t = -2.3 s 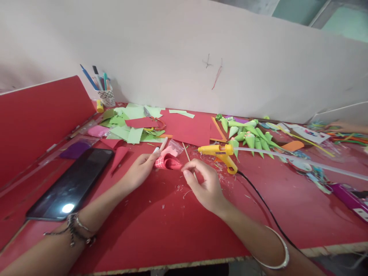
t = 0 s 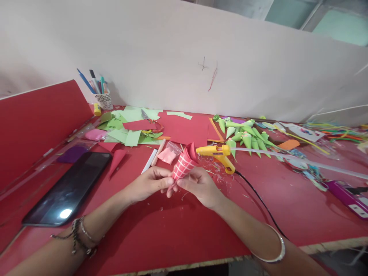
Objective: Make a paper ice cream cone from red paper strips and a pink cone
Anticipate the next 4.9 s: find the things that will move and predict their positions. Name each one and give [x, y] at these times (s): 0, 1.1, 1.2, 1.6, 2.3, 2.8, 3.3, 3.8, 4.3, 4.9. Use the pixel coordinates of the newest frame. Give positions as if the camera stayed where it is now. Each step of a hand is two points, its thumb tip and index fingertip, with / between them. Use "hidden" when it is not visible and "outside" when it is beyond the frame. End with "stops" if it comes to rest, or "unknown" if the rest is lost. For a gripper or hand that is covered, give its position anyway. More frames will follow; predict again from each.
red paper cone with white grid lines: [184, 163] [182, 162] [182, 161] [182, 161] [172, 167] [175, 173] [174, 175] [173, 169] [176, 168] [177, 169]
left hand: [176, 180]/[176, 192] [180, 192]/[183, 199] [181, 190]/[182, 202] [181, 186]/[181, 185] [177, 178]/[177, 169] [177, 182]/[177, 171] [177, 181]/[179, 170] [174, 173]/[175, 165] [172, 173]/[176, 160] [171, 175]/[176, 160]
right hand: [177, 183]/[175, 187] [176, 181]/[177, 183] [176, 180]/[178, 182] [176, 176]/[176, 178] [170, 183]/[170, 183] [173, 182]/[170, 176] [176, 181]/[172, 168] [183, 179]/[181, 177] [183, 174]/[178, 176] [184, 173]/[180, 177]

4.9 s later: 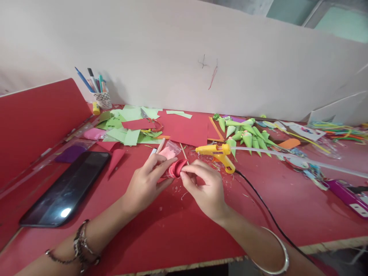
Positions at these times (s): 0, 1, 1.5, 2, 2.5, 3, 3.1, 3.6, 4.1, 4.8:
red paper cone with white grid lines: [177, 169] [176, 170] [177, 166] [178, 171] [176, 174] [175, 175] [174, 174] [172, 175] [171, 177] [172, 180]
left hand: [171, 175]/[176, 160] [179, 176]/[183, 178] [171, 167]/[178, 169] [171, 167]/[166, 186] [172, 165]/[167, 187] [167, 164]/[171, 189] [165, 162]/[170, 188] [168, 161]/[172, 185] [169, 161]/[161, 191] [171, 166]/[162, 193]
right hand: [184, 173]/[180, 176] [186, 171]/[185, 175] [184, 172]/[180, 173] [186, 173]/[181, 178] [186, 172]/[182, 176] [186, 178]/[180, 180] [188, 176]/[182, 178] [188, 173]/[179, 167] [190, 173]/[179, 171] [189, 179]/[178, 179]

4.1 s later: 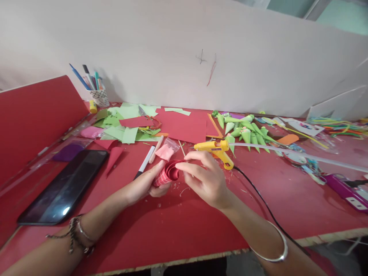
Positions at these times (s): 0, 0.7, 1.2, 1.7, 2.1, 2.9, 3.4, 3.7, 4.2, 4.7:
red paper cone with white grid lines: [168, 173] [170, 177] [163, 171] [163, 184] [170, 179] [171, 156] [171, 156] [173, 158] [175, 168] [178, 169]
small plastic bag of pink clay: [167, 150] [167, 150] [167, 150] [167, 150] [167, 150] [167, 150] [167, 150] [167, 150] [167, 150] [160, 147]
left hand: [167, 158]/[159, 188] [168, 163]/[161, 190] [159, 153]/[160, 188] unknown
right hand: [188, 170]/[176, 168] [187, 175]/[175, 175] [190, 171]/[185, 155] [164, 199]/[160, 177] [167, 191]/[170, 180] [175, 165]/[171, 170] [173, 167]/[171, 177] [175, 165]/[180, 179] [172, 177]/[182, 181] [174, 174]/[181, 176]

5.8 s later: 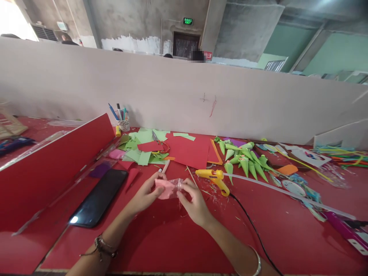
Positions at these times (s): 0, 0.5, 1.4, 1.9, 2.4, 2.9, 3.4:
small plastic bag of pink clay: [168, 188] [170, 190] [170, 193] [171, 194] [158, 176] [157, 171] [159, 169]
small ball of pink clay: hidden hidden hidden hidden [188, 184] [178, 198] hidden
left hand: [164, 184]/[165, 183] [166, 182]/[165, 186] [168, 183]/[168, 185] [170, 187]/[169, 187] [155, 172]/[154, 175] [156, 177]/[151, 164] [167, 183]/[168, 174]
right hand: [179, 191]/[175, 192] [177, 193]/[173, 191] [178, 193]/[174, 190] [175, 196]/[172, 196] [188, 185]/[184, 186] [173, 203]/[178, 203] [187, 189]/[180, 185]

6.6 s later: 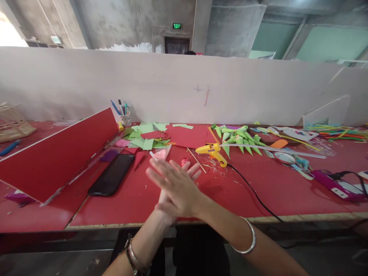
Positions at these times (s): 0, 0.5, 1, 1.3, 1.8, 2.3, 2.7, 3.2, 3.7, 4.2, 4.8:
red paper cone with white grid lines: [185, 163] [185, 163] [185, 163] [185, 163] [185, 163] [185, 163] [183, 156] [177, 157] [179, 162] stops
small ball of pink clay: hidden hidden hidden hidden [180, 170] [193, 155] [196, 155] [192, 156] [190, 159] stops

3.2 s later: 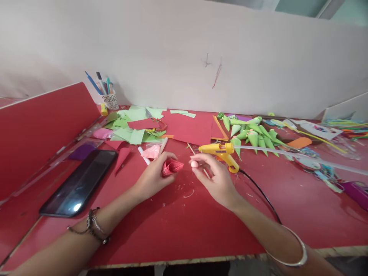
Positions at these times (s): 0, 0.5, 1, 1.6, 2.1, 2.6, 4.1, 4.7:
small ball of pink clay: [194, 164] [191, 169] [190, 170] [189, 171] [188, 172] [181, 160] [191, 173] [192, 172]
left hand: [173, 173]/[176, 162] [175, 180]/[177, 170] [173, 179]/[176, 169] [174, 179]/[177, 170] [174, 181]/[178, 171] [178, 176]/[176, 177] [179, 181]/[179, 170] [178, 180]/[178, 164]
right hand: [195, 168]/[190, 160] [194, 174]/[192, 167] [193, 175]/[189, 168] [191, 176]/[186, 168] [190, 176]/[185, 170] [191, 179]/[191, 149] [192, 176]/[190, 169] [194, 174]/[192, 170]

